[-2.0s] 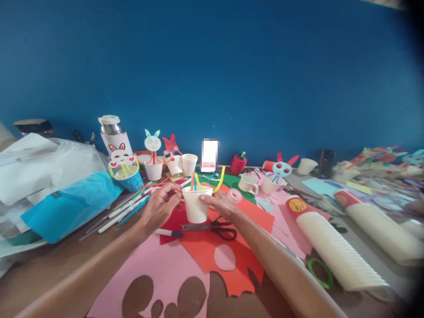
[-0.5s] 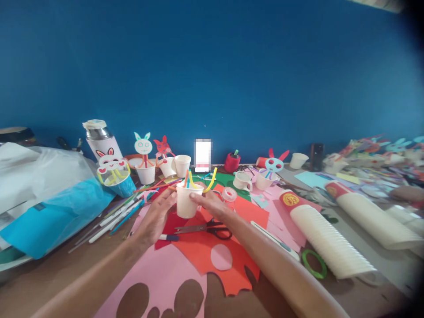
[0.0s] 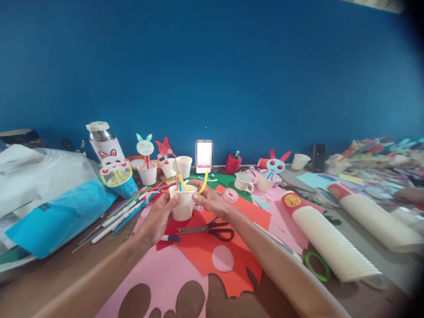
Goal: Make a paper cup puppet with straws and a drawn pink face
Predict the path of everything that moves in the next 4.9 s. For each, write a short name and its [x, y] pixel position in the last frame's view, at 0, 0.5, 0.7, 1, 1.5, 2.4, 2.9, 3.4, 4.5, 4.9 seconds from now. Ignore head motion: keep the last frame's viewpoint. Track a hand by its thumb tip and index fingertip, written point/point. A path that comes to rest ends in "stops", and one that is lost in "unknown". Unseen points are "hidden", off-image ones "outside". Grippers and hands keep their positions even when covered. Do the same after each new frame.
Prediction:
left hand: [183, 195]/[185, 191] [183, 196]/[182, 191] [187, 201]/[177, 191] [186, 203]/[177, 189] [189, 207]/[181, 192] [177, 195]/[182, 191] [175, 196]/[174, 183] [169, 194]/[169, 193] stops
right hand: [190, 196]/[186, 188] [193, 192]/[196, 189] [191, 194]/[194, 190] [192, 199]/[194, 197] [193, 196]/[196, 196] [195, 191]/[196, 189] [191, 198]/[183, 185] [192, 201]/[181, 188] [190, 208]/[186, 184] [190, 209]/[186, 185]

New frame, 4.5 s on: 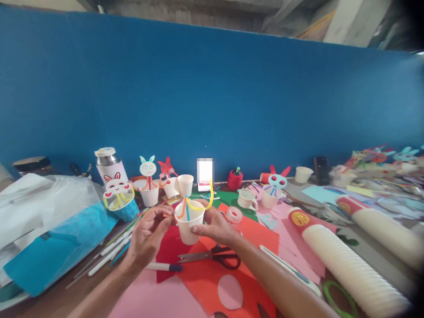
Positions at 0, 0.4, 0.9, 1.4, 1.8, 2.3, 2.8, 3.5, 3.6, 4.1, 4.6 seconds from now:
white paper cup with colored straws: [189, 223] [190, 224] [189, 224] [188, 223] [179, 239] [177, 243] [176, 244] [177, 243] [176, 246] [176, 248] [178, 244]
left hand: [171, 217]/[170, 216] [171, 215]/[171, 213] [170, 213]/[171, 211] [170, 210]/[172, 209] [170, 211]/[173, 206] [171, 216]/[168, 222] [172, 215]/[168, 222] [174, 215]/[168, 221] [173, 217]/[167, 223] [170, 219]/[166, 225] [174, 214]/[169, 223]
right hand: [192, 232]/[188, 205] [192, 233]/[188, 207] [193, 231]/[186, 206] [190, 227]/[185, 205] [181, 245]/[176, 222] [176, 252]/[174, 227] [174, 253]/[173, 228] [175, 251]/[173, 229] [174, 253]/[171, 233] [172, 254]/[172, 232] [175, 249]/[175, 226]

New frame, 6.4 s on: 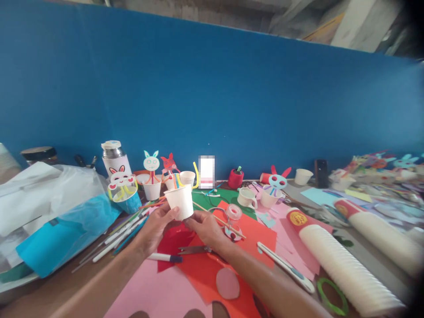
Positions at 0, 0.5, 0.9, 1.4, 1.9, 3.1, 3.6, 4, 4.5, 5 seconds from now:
left hand: [182, 209]/[186, 204] [184, 213]/[185, 203] [185, 215]/[184, 200] [185, 217]/[186, 205] [188, 217]/[188, 203] [182, 214]/[183, 200] [187, 217]/[188, 203] stops
right hand: [184, 220]/[184, 226] [182, 219]/[183, 226] [182, 219]/[181, 223] [182, 219]/[182, 222] [183, 218]/[182, 223] [196, 206]/[194, 208] [199, 200]/[203, 202] [199, 202]/[201, 203] [198, 203]/[199, 203] [192, 209]/[194, 208]

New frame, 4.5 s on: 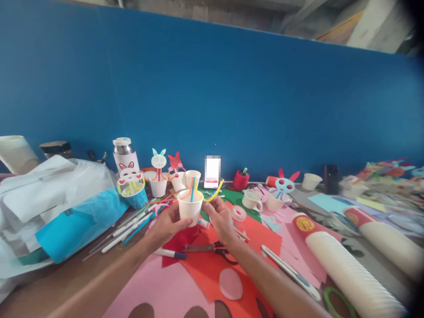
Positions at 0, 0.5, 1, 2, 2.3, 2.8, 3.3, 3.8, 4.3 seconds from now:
white paper cup with colored straws: [190, 208] [187, 208] [176, 200] [171, 197] [172, 198] [170, 195] [170, 197] [173, 202] [181, 207]
black-handled scissors: [213, 248] [213, 248] [213, 248] [213, 248] [213, 247] [213, 247] [215, 251] [214, 256] [201, 252]
left hand: [193, 219]/[193, 203] [191, 218]/[191, 203] [182, 208]/[177, 195] [177, 202]/[172, 193] [177, 203]/[173, 193] [174, 198]/[171, 191] [170, 194]/[171, 196] [170, 196]/[175, 198] [178, 199]/[184, 204]
right hand: [204, 202]/[204, 202] [198, 208]/[199, 207] [203, 204]/[204, 210] [210, 229]/[205, 235] [221, 249]/[216, 246] [230, 251]/[215, 241] [233, 262]/[218, 241] [228, 274]/[213, 263] [210, 274]/[198, 264]

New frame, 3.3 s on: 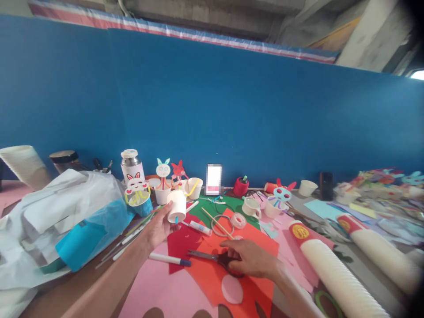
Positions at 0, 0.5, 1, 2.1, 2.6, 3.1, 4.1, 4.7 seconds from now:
white paper cup with colored straws: [176, 207] [179, 212] [186, 218] [191, 223] [189, 221] [181, 213] stops
black-handled scissors: [218, 258] [218, 264] [207, 260] [205, 258] [205, 267] [213, 252] [207, 247] [206, 243]
left hand: [176, 205]/[177, 205] [176, 206]/[180, 208] [184, 210]/[189, 214] [187, 216]/[192, 219] [185, 214]/[193, 219] [184, 218]/[182, 205] [185, 223]/[180, 204] [184, 222]/[178, 205]
right hand: [235, 269]/[221, 249] [231, 281]/[217, 270] [216, 282]/[203, 272] [208, 279]/[200, 268] [208, 290]/[201, 278] [226, 255]/[214, 249] [221, 251]/[213, 244] [219, 248]/[212, 244]

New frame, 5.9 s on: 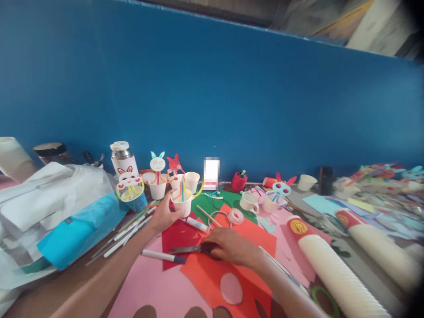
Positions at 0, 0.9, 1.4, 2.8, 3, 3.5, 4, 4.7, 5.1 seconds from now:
black-handled scissors: [200, 248] [201, 245] [203, 244] [203, 244] [203, 244] [203, 246] [200, 251] [192, 263] [192, 263]
pink paper circle: [232, 288] [232, 288] [232, 288] [232, 288] [232, 288] [232, 288] [232, 288] [211, 243] [207, 244]
left hand: [183, 211]/[180, 191] [191, 212]/[186, 191] [168, 185]/[169, 188] [164, 222]/[170, 217] [181, 228]/[185, 228] [198, 245]/[196, 247] unknown
right hand: [214, 252]/[202, 246] [214, 245]/[212, 244] [214, 224]/[212, 228] [215, 220]/[215, 219] [215, 222]/[214, 220] [236, 256]/[234, 258] [229, 278]/[233, 280] [217, 244]/[215, 247] [217, 242]/[215, 245]

